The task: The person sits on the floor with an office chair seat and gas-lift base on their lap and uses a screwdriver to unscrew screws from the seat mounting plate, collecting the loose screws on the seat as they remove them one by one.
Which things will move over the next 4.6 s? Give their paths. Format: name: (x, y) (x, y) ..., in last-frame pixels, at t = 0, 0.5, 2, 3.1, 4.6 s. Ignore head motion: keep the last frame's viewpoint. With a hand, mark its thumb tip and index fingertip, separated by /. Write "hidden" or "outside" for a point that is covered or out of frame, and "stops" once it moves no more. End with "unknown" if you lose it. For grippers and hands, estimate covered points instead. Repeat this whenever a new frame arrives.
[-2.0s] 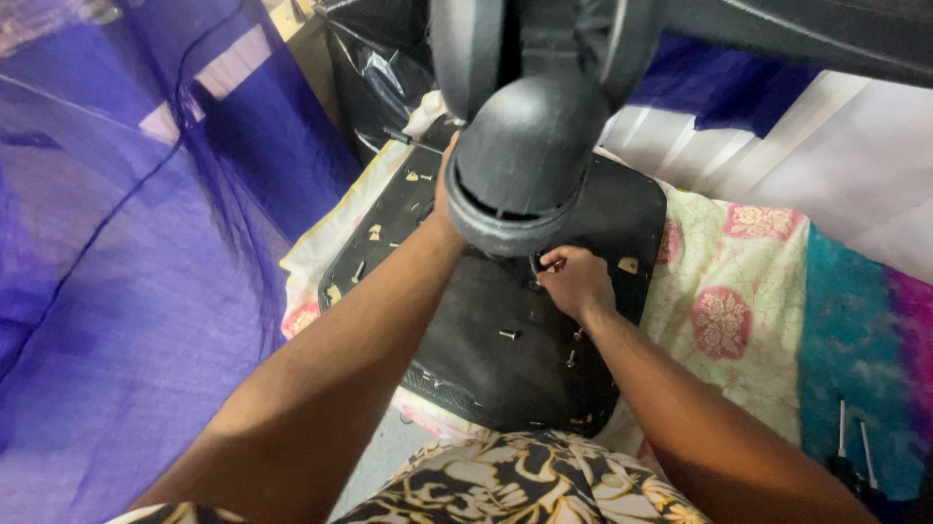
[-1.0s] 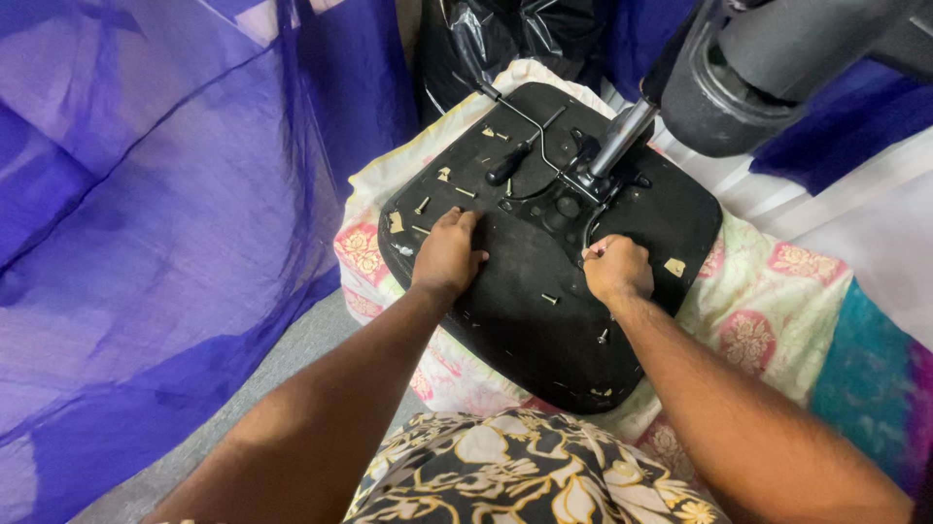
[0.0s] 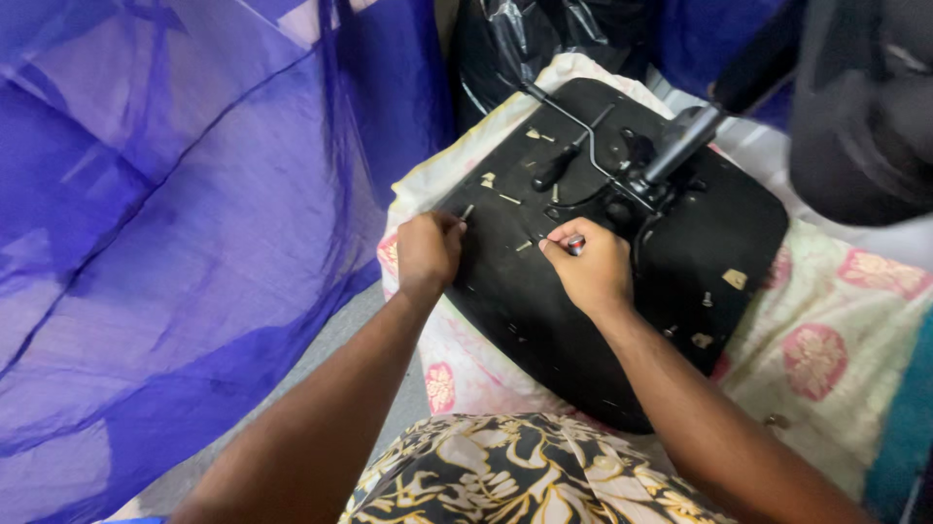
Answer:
black and red screwdriver: (569, 245) (574, 243) (538, 218) (530, 220) (499, 213)
left hand: (461, 227)/(457, 227) (458, 244)/(455, 244) (493, 271)/(485, 261) stops
right hand: (543, 243)/(554, 238) (563, 226)/(560, 195) (543, 198)/(552, 172) (529, 202)/(537, 170) (511, 195)/(494, 165)

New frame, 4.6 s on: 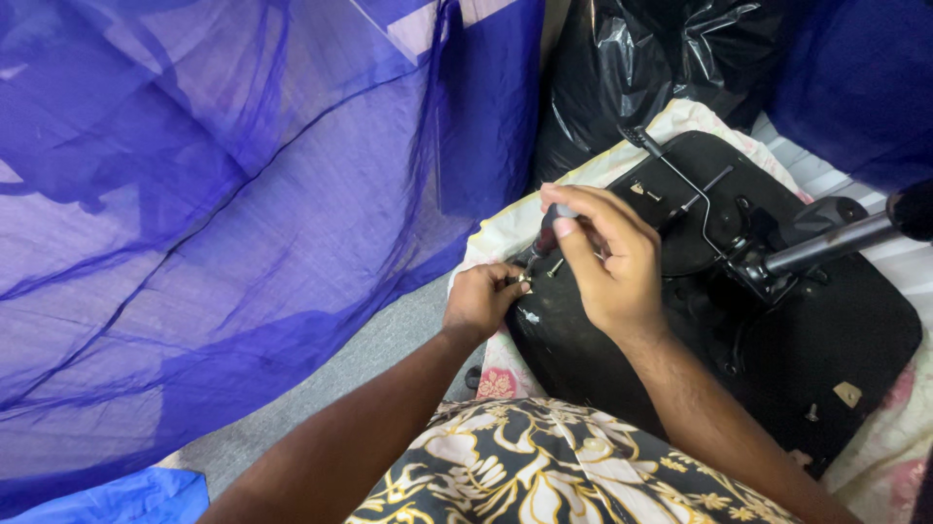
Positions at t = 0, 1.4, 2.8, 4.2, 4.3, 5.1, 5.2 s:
right hand: (561, 222)/(548, 191) (573, 216)/(562, 186) (583, 221)/(579, 185) (583, 220)/(570, 188) (573, 219)/(567, 185) (589, 216)/(574, 182) (578, 219)/(571, 184)

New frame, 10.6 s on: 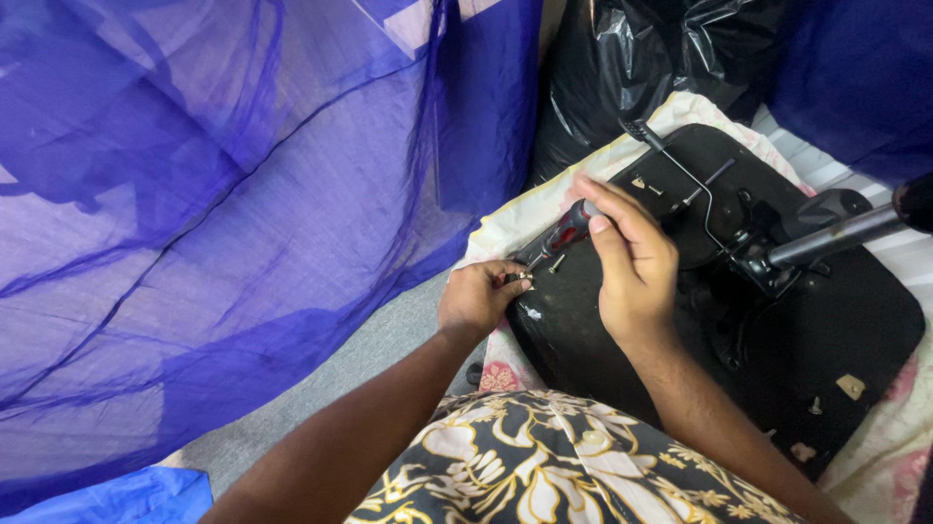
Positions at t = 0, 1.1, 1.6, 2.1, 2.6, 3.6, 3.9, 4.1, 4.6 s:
right hand: (579, 223)/(579, 187) (595, 214)/(573, 190) (588, 223)/(578, 184) (579, 221)/(577, 182) (575, 221)/(560, 192) (565, 227)/(560, 197) (575, 232)/(567, 200) stops

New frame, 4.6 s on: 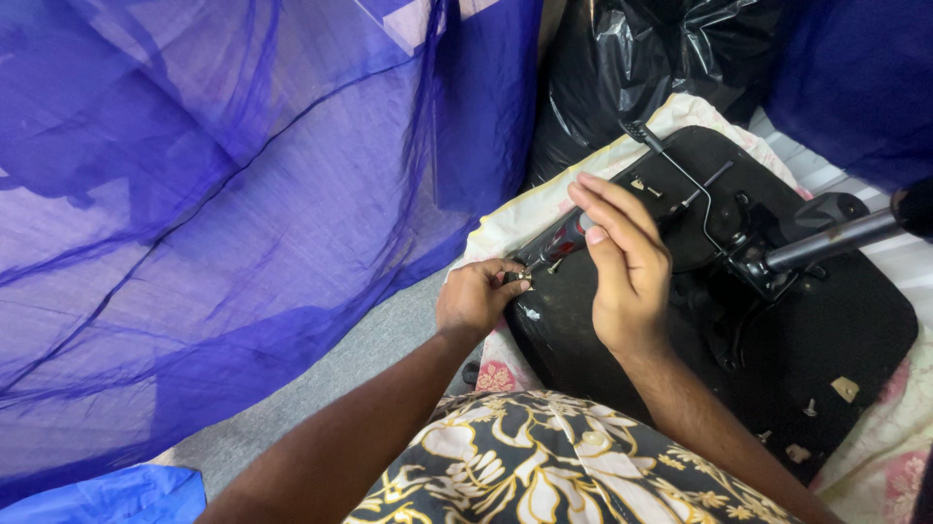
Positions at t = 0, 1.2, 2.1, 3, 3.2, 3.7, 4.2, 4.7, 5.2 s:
right hand: (592, 229)/(575, 195) (579, 236)/(574, 205) (582, 230)/(573, 199) (588, 232)/(582, 192) (572, 236)/(568, 204) (590, 228)/(574, 198) (568, 233)/(567, 197) stops

